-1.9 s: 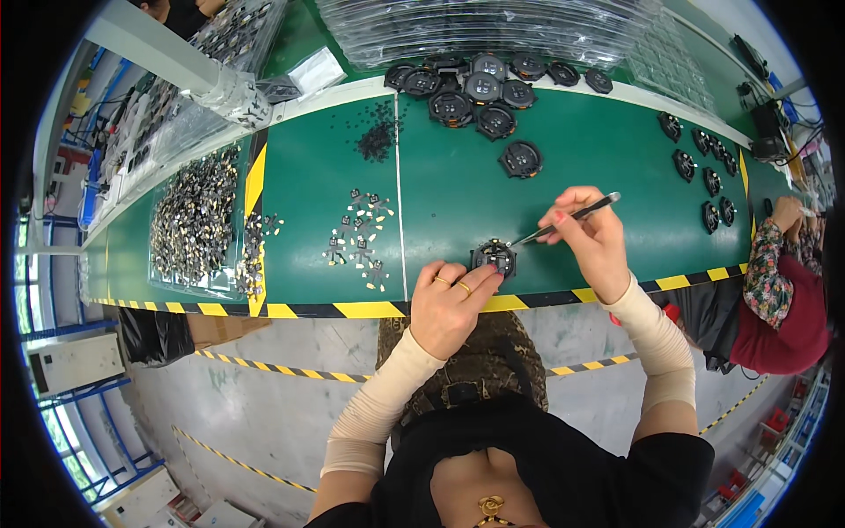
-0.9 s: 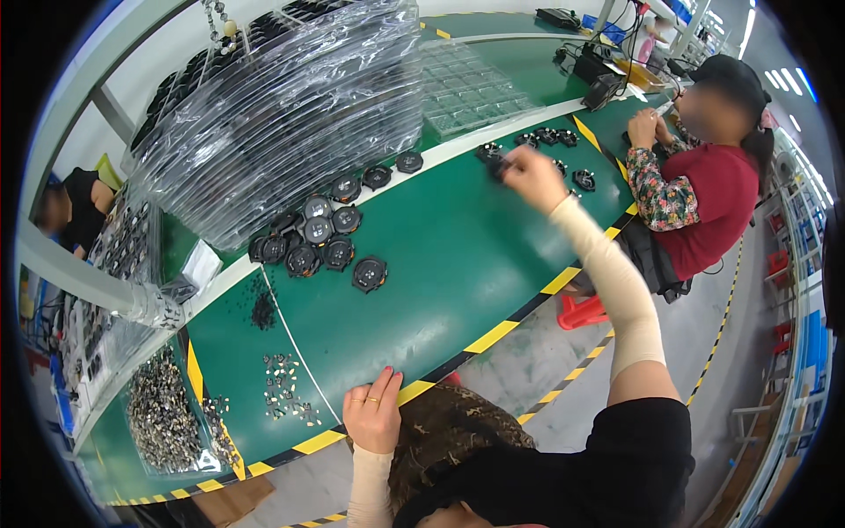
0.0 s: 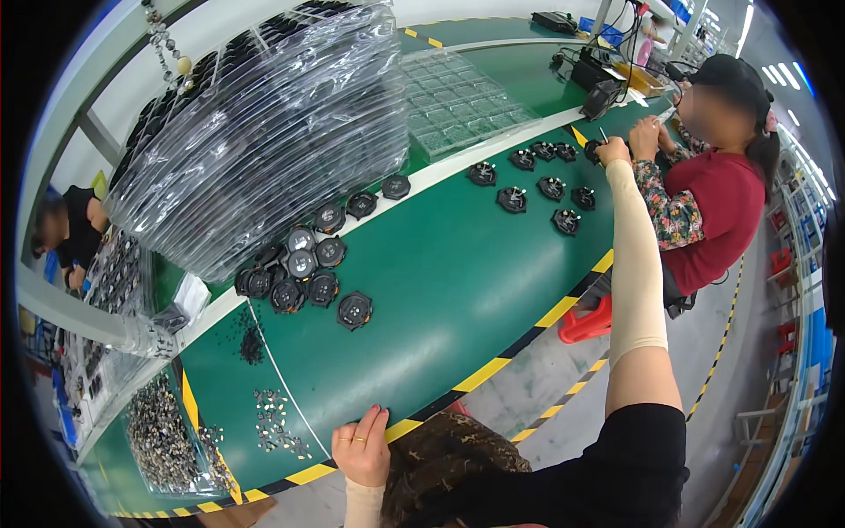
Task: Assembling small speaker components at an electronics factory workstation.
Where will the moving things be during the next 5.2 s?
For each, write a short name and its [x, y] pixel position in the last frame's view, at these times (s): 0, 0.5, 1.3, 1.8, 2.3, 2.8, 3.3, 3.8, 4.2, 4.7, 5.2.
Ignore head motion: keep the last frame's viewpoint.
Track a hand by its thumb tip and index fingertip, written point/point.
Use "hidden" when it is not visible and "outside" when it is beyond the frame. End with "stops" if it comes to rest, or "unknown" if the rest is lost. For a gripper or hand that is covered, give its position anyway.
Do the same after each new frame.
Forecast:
black tweezers: [603, 136] [597, 137] [562, 201] [587, 202] [569, 184] [596, 203] [530, 224] [505, 191] [500, 166] [434, 341] [418, 329]
round black housing: [482, 174] [482, 174] [482, 174] [482, 174] [482, 174] [482, 174] [482, 174] [482, 174] [489, 158] [496, 157] [496, 157]
round black housing: [511, 199] [511, 199] [511, 199] [511, 199] [511, 199] [511, 199] [510, 196] [510, 190] [511, 185] stops
round black housing: [551, 189] [551, 189] [542, 185] [528, 181] stops
round black housing: [584, 198] [584, 198] [581, 196] [579, 196] [556, 174] stops
round black housing: [566, 222] [566, 222] [566, 222] [566, 222] [566, 222] [583, 189] [581, 174] stops
right hand: [597, 149]/[601, 146] [589, 149]/[596, 147] [545, 194]/[546, 193] [587, 203]/[579, 196] [568, 189]/[561, 183] [586, 201]/[588, 196] [512, 219]/[513, 208] [486, 189]/[489, 181] [483, 168]/[497, 168] [404, 353]/[415, 345] [389, 340]/[398, 335]

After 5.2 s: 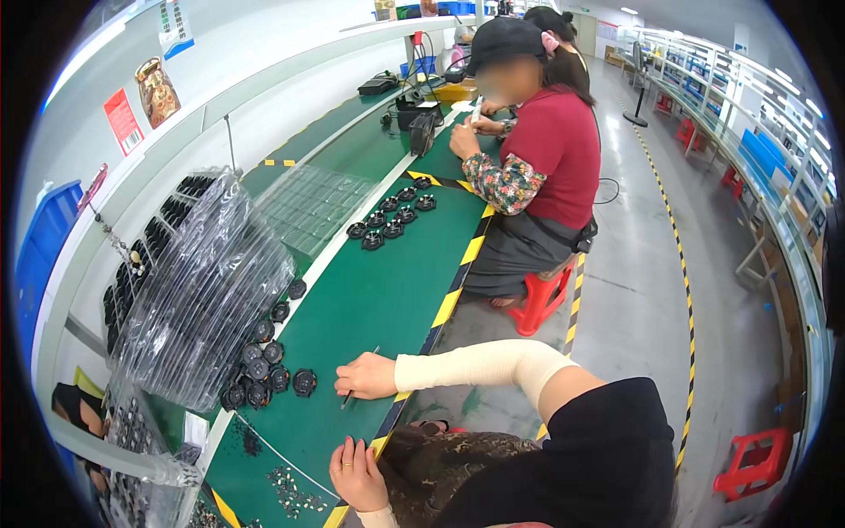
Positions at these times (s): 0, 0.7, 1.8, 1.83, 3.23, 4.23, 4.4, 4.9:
black tweezers: [359, 379] hidden [314, 456] [315, 455] [360, 399] stops
round black housing: [304, 383] [304, 385] [318, 413] [318, 413] [348, 444] stops
small flex circuit with gold tabs: hidden hidden [296, 466] [295, 466] [345, 441] stops
left hand: [370, 452]/[359, 446] [378, 445]/[366, 439] [331, 469]/[316, 464] [331, 470]/[315, 465] [375, 455]/[363, 451] stops
right hand: [342, 396]/[348, 390] [315, 389]/[307, 384] [348, 442]/[332, 454] [348, 441]/[332, 453] [356, 399]/[355, 390] unknown

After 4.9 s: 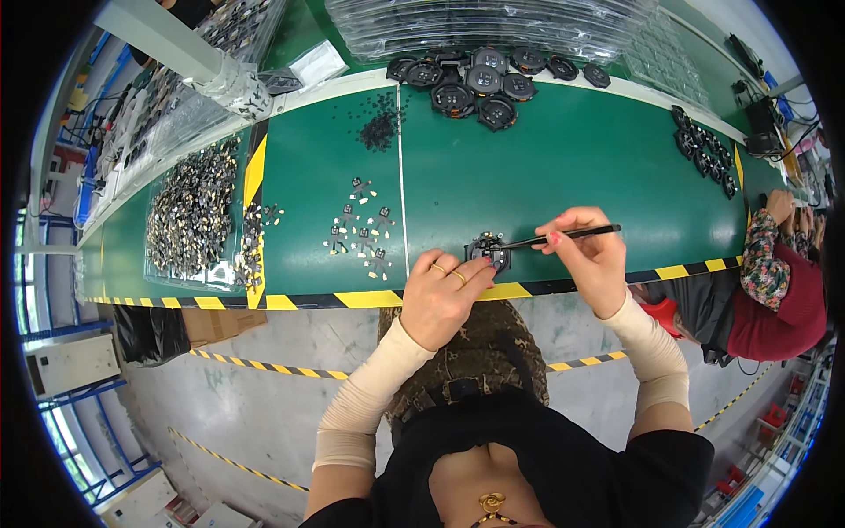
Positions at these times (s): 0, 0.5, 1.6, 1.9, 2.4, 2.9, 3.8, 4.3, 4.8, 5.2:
black tweezers: [557, 238] [555, 251] [500, 278] [542, 263] hidden hidden hidden [434, 238] [551, 194] [566, 235]
round black housing: [488, 253] [488, 254] [482, 255] [537, 231] [659, 146] [673, 140] stops
round black housing: [595, 75] [595, 75] [595, 75] [595, 75] [595, 75] [595, 77] [494, 210] [494, 210] [497, 210] [502, 243]
small flex circuit with gold tabs: [490, 247] [489, 247] [484, 247] [542, 226] [662, 145] [676, 140] hidden hidden hidden hidden
small flex circuit with gold tabs: hidden hidden hidden hidden hidden hidden hidden [405, 220] [498, 161] [515, 208]
left hand: [485, 286]/[487, 271] [484, 286]/[485, 274] [470, 283]/[481, 271] [475, 284]/[484, 273] [473, 280]/[483, 269] [477, 278]/[487, 270] [391, 245]/[393, 231] [409, 251]/[407, 228] [495, 246]/[505, 213] [485, 278]/[500, 256]
right hand: [548, 237]/[551, 222] [546, 251]/[549, 238] [509, 278]/[489, 257] [552, 264]/[541, 238] [652, 159]/[655, 154] [586, 83]/[593, 68] [483, 273]/[481, 241] [473, 269]/[444, 257] [557, 197]/[548, 182] [576, 233]/[569, 219]

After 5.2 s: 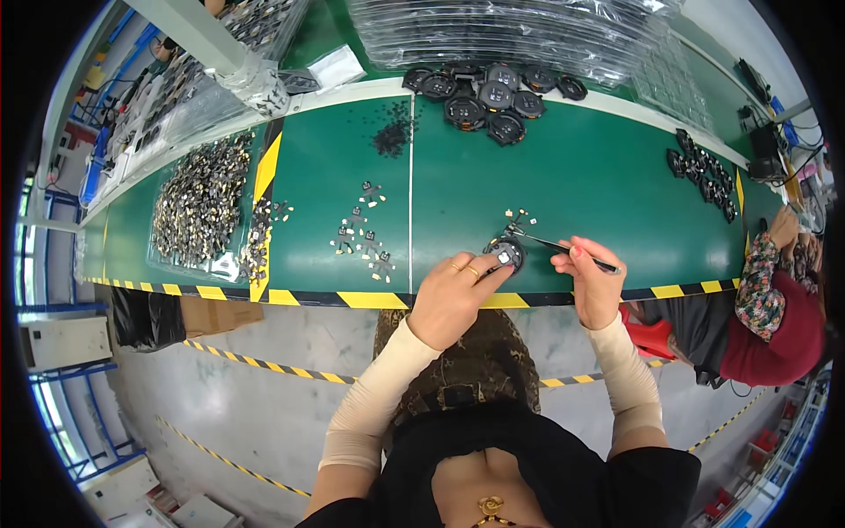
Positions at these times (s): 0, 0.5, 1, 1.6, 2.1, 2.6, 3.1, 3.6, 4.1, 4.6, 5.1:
black tweezers: [565, 251] [566, 260] [566, 257] [563, 255] [581, 249] [569, 258] [566, 264] [517, 257] [567, 209] [713, 202] [671, 119]
round black housing: [675, 162] [675, 162] [675, 162] [675, 162] [675, 162] [675, 162] [675, 162] [675, 162] [675, 162] [675, 162] [659, 127]
round black housing: [503, 255] [506, 260] [505, 262] [505, 260] [505, 260] [505, 260] [504, 261] [504, 258] [550, 210] [701, 202] [675, 162]
small flex circuit with gold tabs: [518, 222] [510, 253] [507, 258] [507, 257] [506, 256] [507, 255] [506, 256] [504, 251] [634, 216] [700, 199] hidden
right hand: [575, 248]/[569, 235] [577, 253]/[581, 249] [573, 250]/[584, 244] [570, 247]/[581, 243] [586, 240]/[588, 219] [566, 253]/[563, 241] [569, 257]/[563, 245] [522, 261]/[513, 233] [557, 212]/[562, 197] [702, 202]/[708, 198] [659, 127]/[663, 120]

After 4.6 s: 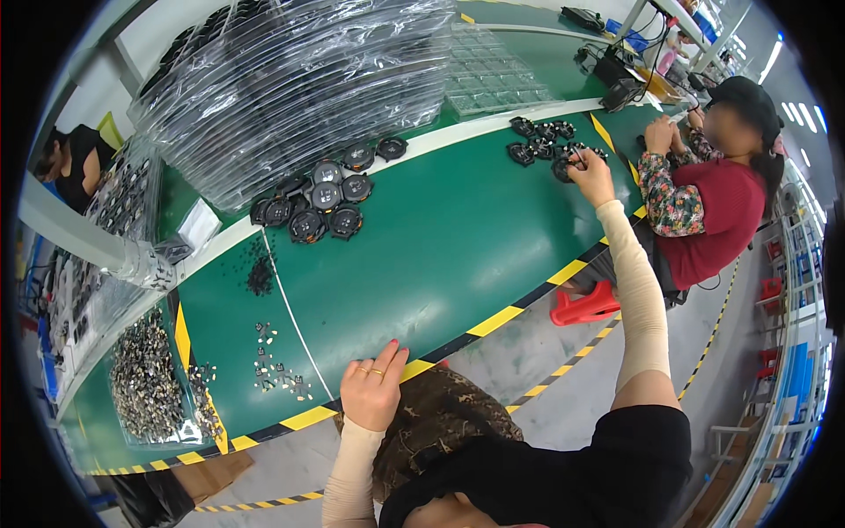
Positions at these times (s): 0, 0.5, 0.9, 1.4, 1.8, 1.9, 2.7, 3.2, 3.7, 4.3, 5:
black tweezers: [578, 160] [506, 111] [482, 168] [427, 297] [369, 332] [360, 329] [406, 264] [442, 291] [452, 288] [447, 291] [423, 340]
round black housing: [520, 153] [496, 127] stops
round black housing: [565, 169] [520, 152] stops
round black housing: [391, 148] [391, 148] [391, 148] [379, 290] [376, 301] [375, 303] [368, 325] [393, 333] stops
small flex circuit with gold tabs: hidden hidden hidden hidden [299, 324] [299, 324] [355, 268] [392, 303] [402, 321] [402, 325] [394, 326]
left hand: [389, 367]/[400, 350] [393, 368]/[404, 349] [402, 368]/[409, 343] [387, 356]/[388, 334] [319, 346]/[309, 332] [323, 346]/[311, 332] [400, 350]/[382, 325] [408, 356]/[400, 335] [398, 364]/[403, 346] stops
right hand: [568, 167]/[573, 159] [498, 125]/[499, 117] [423, 144]/[414, 127] [414, 290]/[401, 274] [382, 358]/[365, 341] [376, 350]/[355, 340] [407, 263]/[395, 260] [440, 289]/[431, 283] [443, 291]/[451, 281] [440, 292]/[447, 284] [427, 336]/[404, 327]

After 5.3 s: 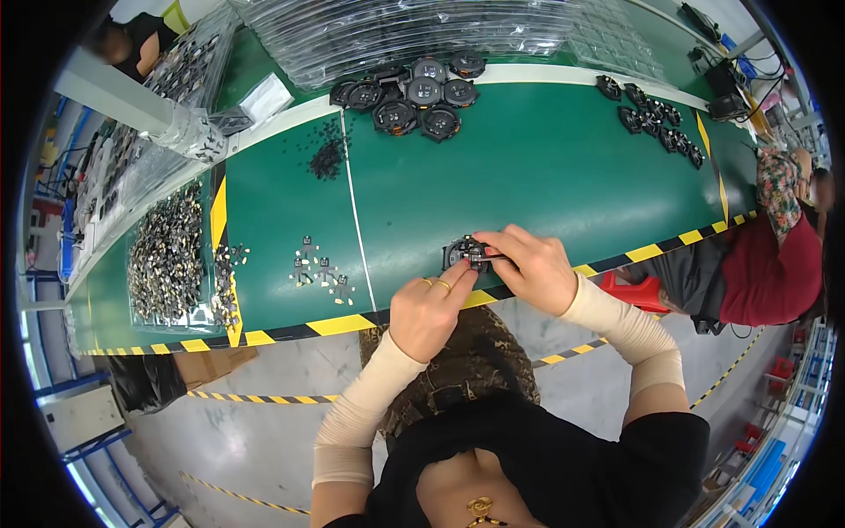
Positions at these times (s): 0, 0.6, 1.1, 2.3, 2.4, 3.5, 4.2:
black tweezers: [499, 257] [485, 246] [485, 230] [476, 236] [477, 237] [517, 307] [611, 100]
round black housing: [465, 257] [466, 254] [466, 256] [466, 260] [467, 261] [490, 284] [603, 113]
left hand: [453, 292]/[466, 273] [446, 288]/[468, 275] [449, 283]/[465, 277] [450, 293]/[464, 273] [454, 292]/[465, 270] [470, 287]/[465, 266] [467, 278]/[467, 266]
right hand: [500, 255]/[480, 236] [471, 253]/[472, 227] [475, 249]/[476, 229] [475, 251]/[475, 231] [476, 251]/[476, 231] [505, 280]/[506, 273] [602, 109]/[606, 97]

